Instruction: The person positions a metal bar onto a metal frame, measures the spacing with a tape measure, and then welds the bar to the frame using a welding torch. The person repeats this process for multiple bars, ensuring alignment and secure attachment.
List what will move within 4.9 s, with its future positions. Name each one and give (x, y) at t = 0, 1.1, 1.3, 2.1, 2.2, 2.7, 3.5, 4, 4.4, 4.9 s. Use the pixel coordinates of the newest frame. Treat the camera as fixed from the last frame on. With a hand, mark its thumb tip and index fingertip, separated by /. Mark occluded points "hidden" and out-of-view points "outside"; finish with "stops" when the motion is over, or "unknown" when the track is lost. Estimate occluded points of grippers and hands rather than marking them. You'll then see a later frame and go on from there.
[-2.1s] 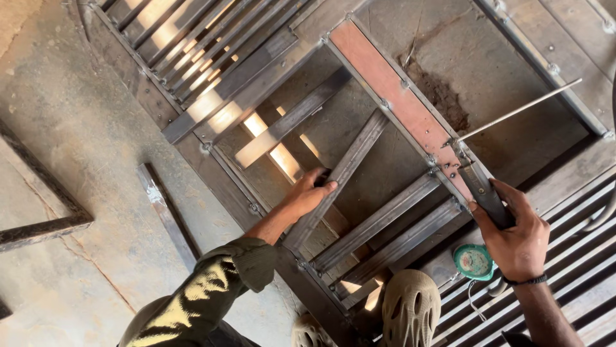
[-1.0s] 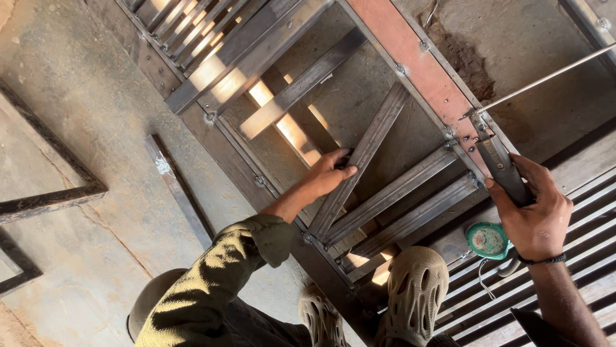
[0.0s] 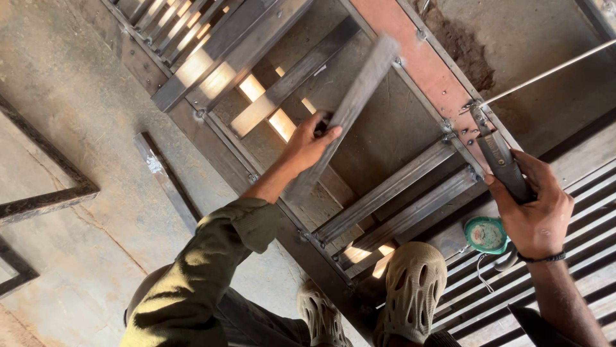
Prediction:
square steel bar: (342, 120) (317, 104) (319, 111) (341, 127) (341, 126) (337, 129) (335, 128) (334, 129) (333, 129) (328, 134)
welding electrode holder with rod: (501, 161) (546, 141) (574, 91) (534, 113) (534, 113) (516, 106) (522, 116) (535, 95) (528, 99) (534, 98)
left hand: (340, 130)/(335, 122) (315, 107)/(308, 98) (319, 109)/(313, 102) (341, 126)/(332, 112) (340, 124)/(332, 112) (333, 127)/(327, 114) (331, 129)/(328, 122) (333, 129)/(326, 117) (334, 129)/(330, 121) (347, 147)/(325, 114)
right hand: (488, 177)/(517, 157) (530, 157)/(561, 136) (559, 112)/(584, 91) (507, 124)/(507, 111) (438, 155)/(431, 141) (510, 118)/(526, 94) (523, 129)/(536, 105) (521, 111)/(556, 94) (524, 107)/(567, 81) (368, 145)/(346, 114)

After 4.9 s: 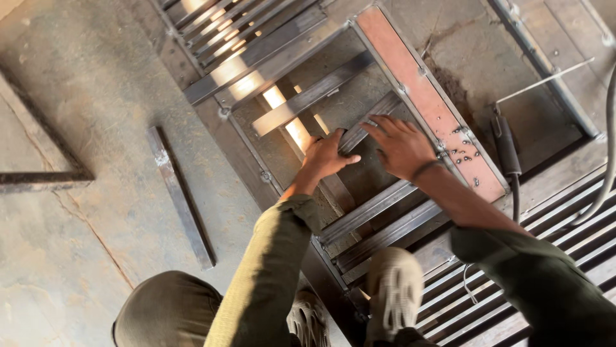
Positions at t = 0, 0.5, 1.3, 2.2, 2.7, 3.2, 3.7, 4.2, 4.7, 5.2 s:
square steel bar: (342, 147) (347, 139) (340, 131) (341, 130) (342, 129) (341, 130) (341, 129) (338, 131) (342, 127) (353, 146)
square steel bar: (313, 93) (313, 93) (313, 93) (313, 93) (313, 93) (313, 93) (313, 93) (315, 81) (266, 24) (421, 11)
left hand: (358, 159)/(341, 130) (350, 156)/(346, 129) (340, 146)/(333, 120) (341, 145)/(333, 122) (344, 146)/(335, 119) (343, 148)/(337, 125) (344, 143)/(336, 118) (344, 142)/(335, 117) (345, 142)/(336, 120) (354, 159)/(344, 135)
right hand: (380, 153)/(365, 125) (375, 135)/(355, 121) (361, 127)/(342, 109) (362, 125)/(346, 111) (359, 126)/(345, 112) (359, 127)/(347, 116) (358, 129)/(346, 114) (340, 81)/(318, 52) (297, 39)/outside (416, 25)/(396, 17)

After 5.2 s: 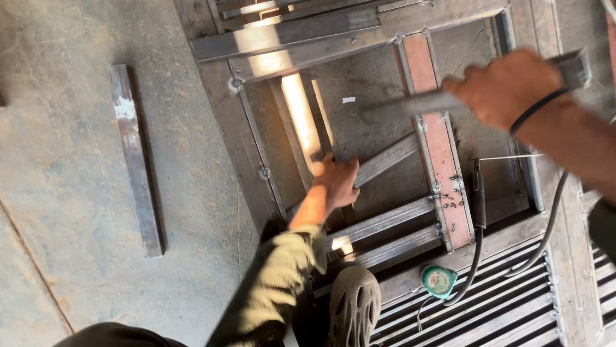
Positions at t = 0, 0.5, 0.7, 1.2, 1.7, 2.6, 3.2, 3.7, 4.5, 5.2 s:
square steel bar: (355, 176) (356, 180) (356, 181) (354, 181) (349, 188) (350, 184) (350, 186) (352, 185) (355, 187) (355, 189)
square steel bar: (476, 92) (465, 102) (472, 113) (467, 99) (465, 151) (432, 210) (476, 146) (468, 120) (483, 106) (475, 139)
left hand: (353, 189)/(349, 163) (353, 196)/(352, 169) (354, 195)/(352, 168) (351, 195)/(353, 169) (352, 194)/(346, 174) (347, 187)/(349, 169) (352, 193)/(350, 172) (344, 201)/(349, 170) (341, 206)/(351, 172) (340, 210)/(352, 174)
right hand: (467, 101)/(449, 84) (470, 112)/(452, 93) (477, 114)/(448, 94) (477, 115)/(457, 98) (475, 171)/(466, 141) (449, 227)/(429, 195) (477, 166)/(456, 134) (482, 134)/(466, 104) (475, 124)/(443, 92) (495, 126)/(446, 112)

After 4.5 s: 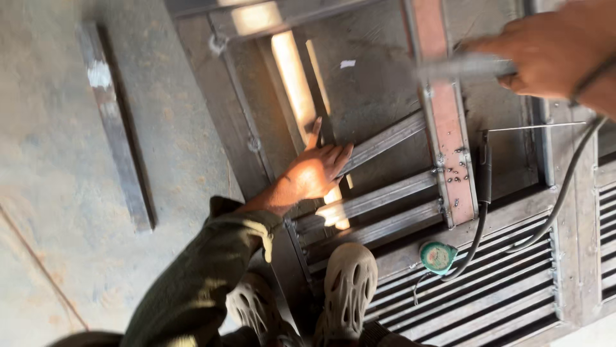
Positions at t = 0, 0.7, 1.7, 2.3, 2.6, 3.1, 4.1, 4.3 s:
square steel bar: (501, 66) (488, 105) (486, 109) (498, 113) (499, 87) (485, 115) (482, 103) (481, 111)
left hand: (338, 180)/(349, 143) (336, 184)/(350, 145) (337, 184)/(352, 147) (340, 189)/(355, 151) (341, 190)/(356, 151) (341, 192)/(356, 158) (391, 155)/(362, 169) (391, 157)/(361, 166)
right hand: (489, 88)/(455, 50) (512, 90)/(456, 75) (518, 102)/(456, 79) (522, 111)/(473, 76) (502, 118)/(478, 73) (509, 144)/(488, 98) (507, 128)/(491, 82) (503, 139)/(484, 87)

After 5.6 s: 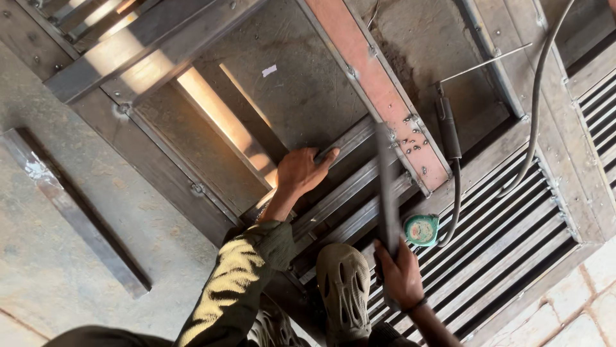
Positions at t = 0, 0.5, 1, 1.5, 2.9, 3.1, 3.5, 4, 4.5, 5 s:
square steel bar: (389, 212) (400, 205) (397, 196) (410, 176) (388, 79) (393, 87) (425, 213) (433, 204) (431, 173) (432, 145)
left hand: (335, 152)/(316, 167) (334, 152)/(316, 166) (330, 146)/(315, 166) (346, 104)/(336, 124) (330, 166)/(304, 167) (330, 170)/(306, 166) (321, 176)/(309, 156) stops
right hand: (381, 246)/(382, 244) (387, 236)/(388, 230) (388, 235)/(388, 236) (392, 220)/(388, 221) (406, 89)/(412, 72) (410, 123)/(417, 96) (439, 247)/(444, 215) (440, 233)/(447, 197) (436, 197)/(448, 178) (450, 162)/(444, 138)

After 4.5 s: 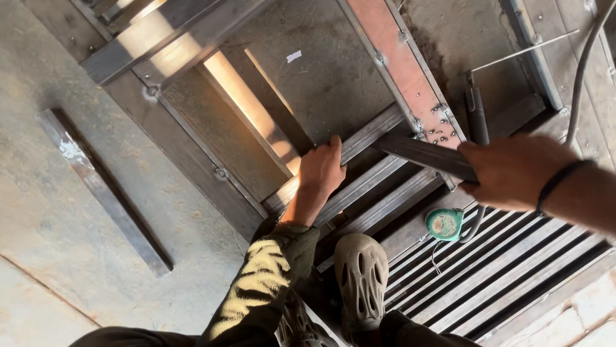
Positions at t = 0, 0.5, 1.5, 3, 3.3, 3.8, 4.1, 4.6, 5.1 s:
square steel bar: (462, 166) (466, 136) (458, 167) (461, 183) (472, 178) (469, 74) (456, 65) (465, 81) (466, 80)
right hand: (466, 191)/(480, 172) (485, 155)/(479, 129) (455, 188)/(474, 156) (474, 212)/(484, 184) (487, 204)/(490, 168) (515, 83)/(478, 58) (493, 57)/(449, 34) (507, 91)/(468, 45) (506, 104)/(478, 51)

